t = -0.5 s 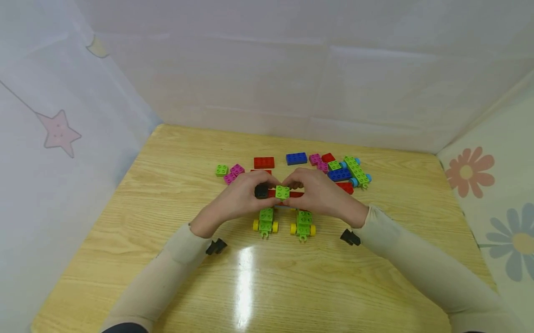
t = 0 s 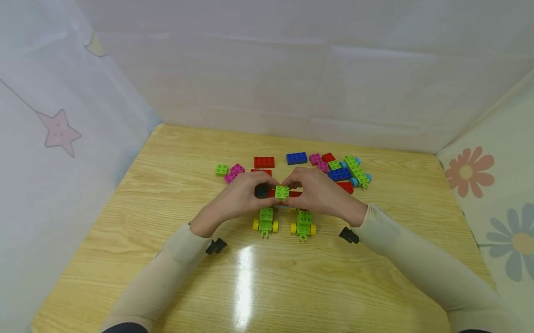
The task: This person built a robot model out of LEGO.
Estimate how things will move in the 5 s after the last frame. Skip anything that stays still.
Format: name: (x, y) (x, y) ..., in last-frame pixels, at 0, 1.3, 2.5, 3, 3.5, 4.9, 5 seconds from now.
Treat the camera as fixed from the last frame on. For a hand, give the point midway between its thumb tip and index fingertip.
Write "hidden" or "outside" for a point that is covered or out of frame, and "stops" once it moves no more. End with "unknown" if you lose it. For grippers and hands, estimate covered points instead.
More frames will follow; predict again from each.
lime green square brick: (222, 170) (222, 170) (222, 170) (223, 169) (222, 170) (266, 174) (272, 176)
left hand: (272, 195) (272, 197) (220, 166) (216, 168) (216, 170) (257, 176) (263, 179)
right hand: (275, 196) (276, 198) (275, 197) (278, 197) (284, 197) (287, 190) (287, 189)

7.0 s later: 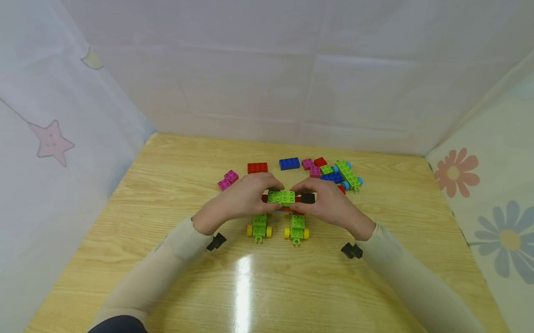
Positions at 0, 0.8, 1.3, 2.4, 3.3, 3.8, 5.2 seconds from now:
left hand: (275, 200) (276, 201) (275, 200) (275, 200) (250, 199) stops
right hand: (284, 199) (282, 199) (280, 200) (280, 199) (280, 199) (282, 199) (325, 174)

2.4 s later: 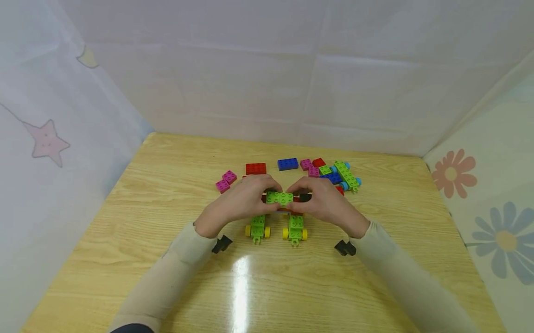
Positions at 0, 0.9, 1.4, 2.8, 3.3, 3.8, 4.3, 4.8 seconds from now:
left hand: (275, 201) (249, 200) stops
right hand: (280, 200) (280, 200) (281, 200) (324, 174) (324, 177) (324, 176) (326, 175) (328, 179)

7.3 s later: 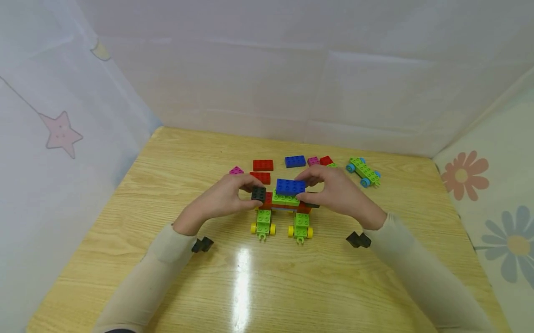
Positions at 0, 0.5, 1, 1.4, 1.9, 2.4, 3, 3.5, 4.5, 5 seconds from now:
left hand: (255, 197) (263, 194) (269, 190) stops
right hand: (290, 189) (287, 193) (286, 193) (287, 194) (289, 195) (289, 195) (289, 197) (288, 197) (288, 195) (297, 176)

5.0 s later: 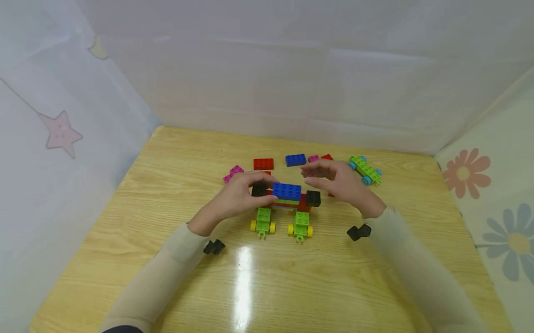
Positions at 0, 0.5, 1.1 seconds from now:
right hand: (297, 175) (298, 160) (299, 157)

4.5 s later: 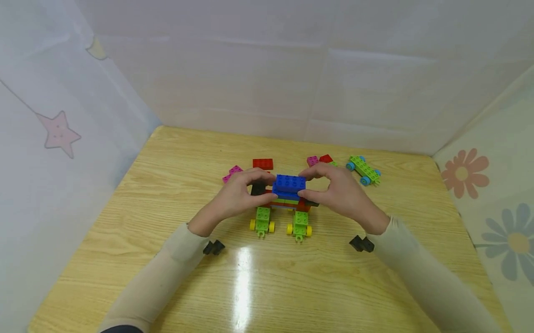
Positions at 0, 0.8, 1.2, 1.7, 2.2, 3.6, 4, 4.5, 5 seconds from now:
LEGO robot model on wheeled bases: (283, 206) (283, 206) (283, 206) (283, 206) (283, 206) (282, 206) (277, 206) (275, 205) (270, 206)
lime green square brick: (279, 201) (279, 201) (279, 201) (279, 201) (279, 201) (278, 200) (273, 200) (271, 200) (266, 200)
lime green square brick: (292, 202) (292, 202) (292, 202) (292, 202) (292, 202) (290, 202) (285, 201) (283, 201) (279, 201)
blue rectangular brick: (286, 195) (286, 195) (286, 195) (286, 195) (286, 195) (286, 196) (281, 195) (279, 195) (273, 195)
blue rectangular brick: (290, 184) (287, 186) (287, 187) (287, 186) (287, 186) (285, 186) (279, 185) (277, 185) (272, 185)
right hand: (293, 186) (290, 190) (289, 189) (289, 189) (289, 189) (286, 190) (281, 189) (301, 182) (317, 177)

